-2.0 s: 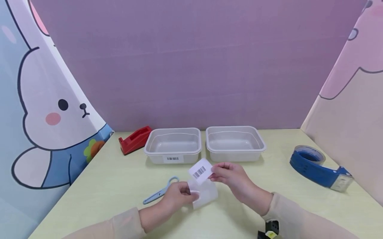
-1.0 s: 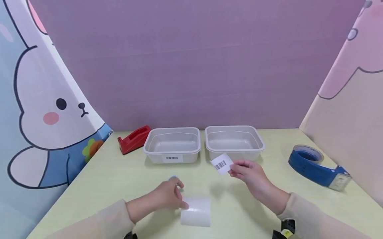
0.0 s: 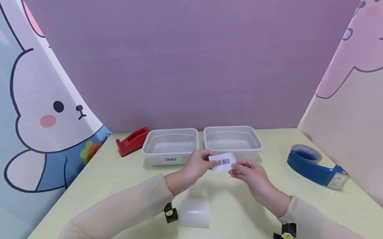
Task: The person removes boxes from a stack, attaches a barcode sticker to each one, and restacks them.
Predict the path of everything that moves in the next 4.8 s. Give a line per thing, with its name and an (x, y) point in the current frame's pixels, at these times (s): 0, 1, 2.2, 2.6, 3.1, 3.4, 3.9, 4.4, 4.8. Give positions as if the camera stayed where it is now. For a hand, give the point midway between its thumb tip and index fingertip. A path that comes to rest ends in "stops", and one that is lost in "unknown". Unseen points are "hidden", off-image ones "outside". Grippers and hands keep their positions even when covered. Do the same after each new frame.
white barcode sticker: (223, 162) (242, 152) (236, 159) stops
left hand: (218, 161) (232, 153) (226, 159) stops
right hand: (232, 164) (250, 152) (245, 157) (244, 155) stops

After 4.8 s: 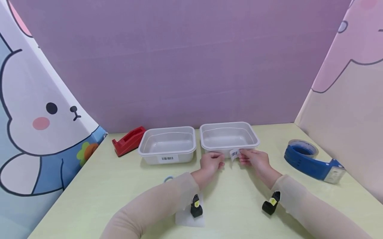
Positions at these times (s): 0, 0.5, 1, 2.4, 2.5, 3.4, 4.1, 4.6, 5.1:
left hand: (223, 157) (242, 164) (232, 159) (225, 158) (224, 158) (224, 160) (221, 154) (219, 155) (215, 155)
right hand: (239, 151) (239, 151) (239, 151) (239, 156) (239, 157) (239, 158) (242, 154) (243, 150) (246, 151)

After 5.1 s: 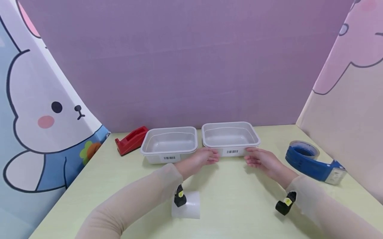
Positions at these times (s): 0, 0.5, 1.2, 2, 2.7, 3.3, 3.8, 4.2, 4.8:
white barcode sticker: (232, 151) (232, 151) (232, 151) (232, 151) (232, 152) (233, 143) (224, 134) (210, 132) (186, 133)
white plastic box: (230, 139) (230, 139) (230, 139) (230, 139) (230, 139) (232, 133) (224, 123) (210, 121) (185, 122)
left hand: (216, 155) (207, 149) (174, 135) (148, 136) (144, 143) stops
right hand: (247, 151) (248, 146) (258, 128) (255, 137) (255, 139) (259, 134) (252, 123) (238, 120) (214, 121)

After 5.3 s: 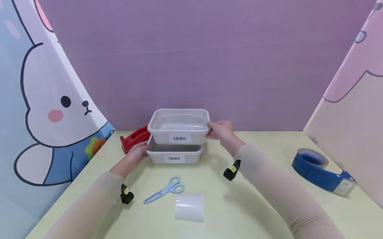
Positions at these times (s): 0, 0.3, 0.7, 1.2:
white barcode sticker: (180, 138) (176, 142) (175, 147) (175, 150)
white plastic box: (179, 127) (175, 130) (175, 135) (175, 137)
right hand: (207, 126) (203, 128) (202, 133) (201, 137)

